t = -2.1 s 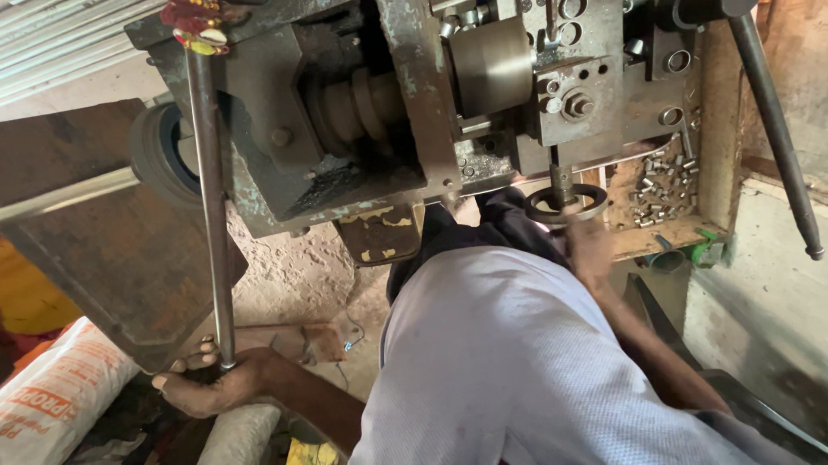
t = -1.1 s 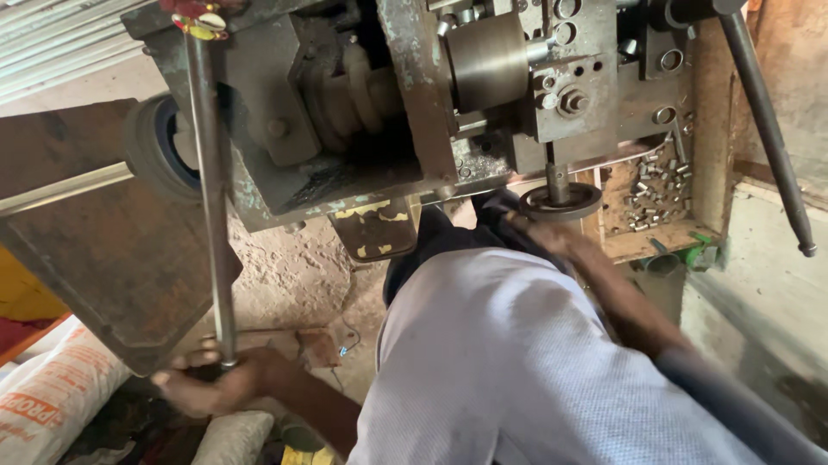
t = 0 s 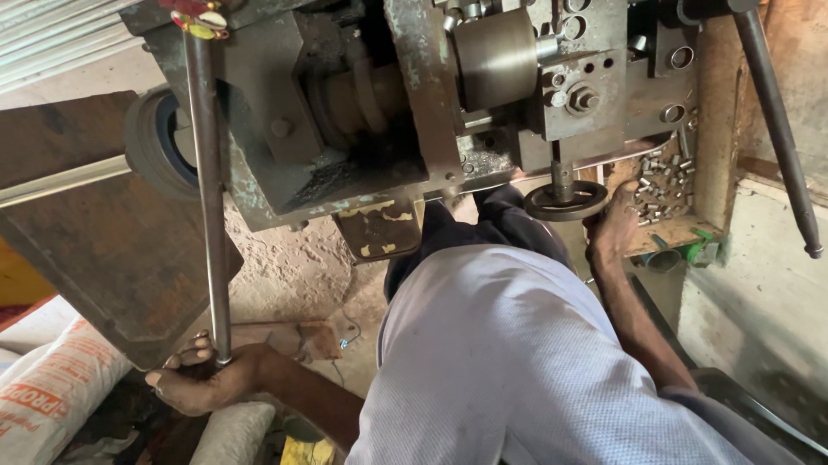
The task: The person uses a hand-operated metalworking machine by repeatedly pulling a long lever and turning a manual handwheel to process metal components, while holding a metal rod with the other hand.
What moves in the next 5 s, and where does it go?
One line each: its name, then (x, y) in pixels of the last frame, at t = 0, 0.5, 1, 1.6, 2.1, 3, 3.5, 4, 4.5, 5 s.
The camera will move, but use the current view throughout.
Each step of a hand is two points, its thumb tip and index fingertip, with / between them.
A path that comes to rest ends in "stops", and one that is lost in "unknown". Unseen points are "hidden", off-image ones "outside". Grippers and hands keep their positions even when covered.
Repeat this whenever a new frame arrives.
left hand: (188, 350)/(147, 378) (194, 347)/(154, 377) (205, 343)/(169, 376) (192, 350)/(157, 382) (191, 347)/(154, 379) (190, 348)/(154, 379) (197, 349)/(164, 378) (189, 347)/(156, 378) (183, 356)/(147, 383) (186, 346)/(149, 378)
right hand: (633, 187)/(595, 210) (537, 210)/(544, 209) (535, 228)/(532, 233) (570, 217)/(563, 217) (602, 194)/(574, 196) (551, 215)/(546, 226) (542, 234)/(533, 242) (532, 226)/(524, 232) (546, 222)/(539, 232) (627, 183)/(601, 214)

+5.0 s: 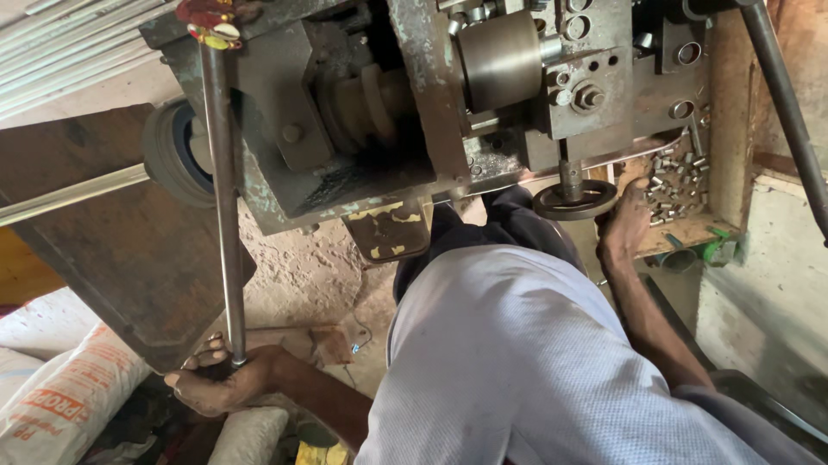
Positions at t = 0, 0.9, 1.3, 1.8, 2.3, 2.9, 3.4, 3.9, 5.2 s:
left hand: (204, 347)/(170, 378) (209, 344)/(177, 377) (217, 344)/(184, 378) (196, 348)/(167, 372) (192, 352)/(176, 365) (197, 362)/(187, 362) (216, 350)/(186, 379) (205, 357)/(173, 380) (205, 351)/(168, 382)
right hand: (642, 182)/(615, 214) (576, 245)/(564, 242) (548, 212)/(541, 204) (549, 220)/(549, 214) (635, 184)/(601, 201) (592, 204)/(586, 221) (577, 227)/(563, 242) (548, 211)/(528, 219) (639, 185)/(611, 219)

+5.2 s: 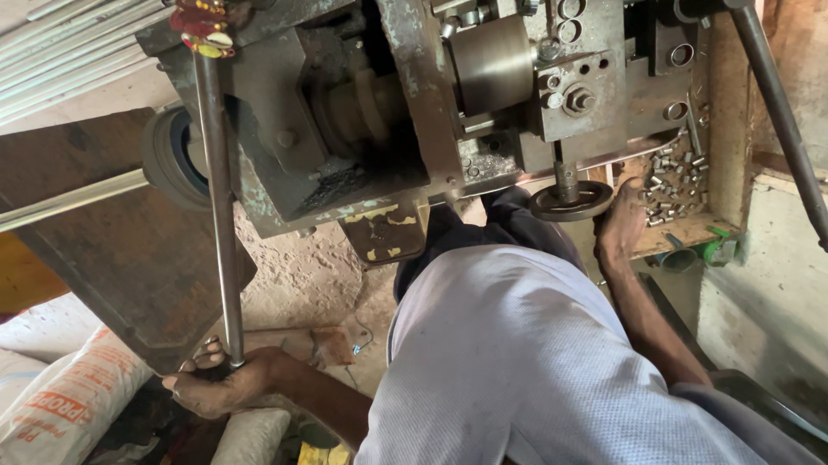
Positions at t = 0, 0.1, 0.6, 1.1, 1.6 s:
left hand: (203, 351)/(166, 383) (207, 352)/(170, 384) (208, 349)/(174, 381) (210, 355)/(189, 379) (198, 352)/(172, 370)
right hand: (635, 181)/(608, 215) (628, 182)/(600, 213) (581, 221)/(581, 227) (551, 211)/(547, 208) (544, 214)/(541, 209)

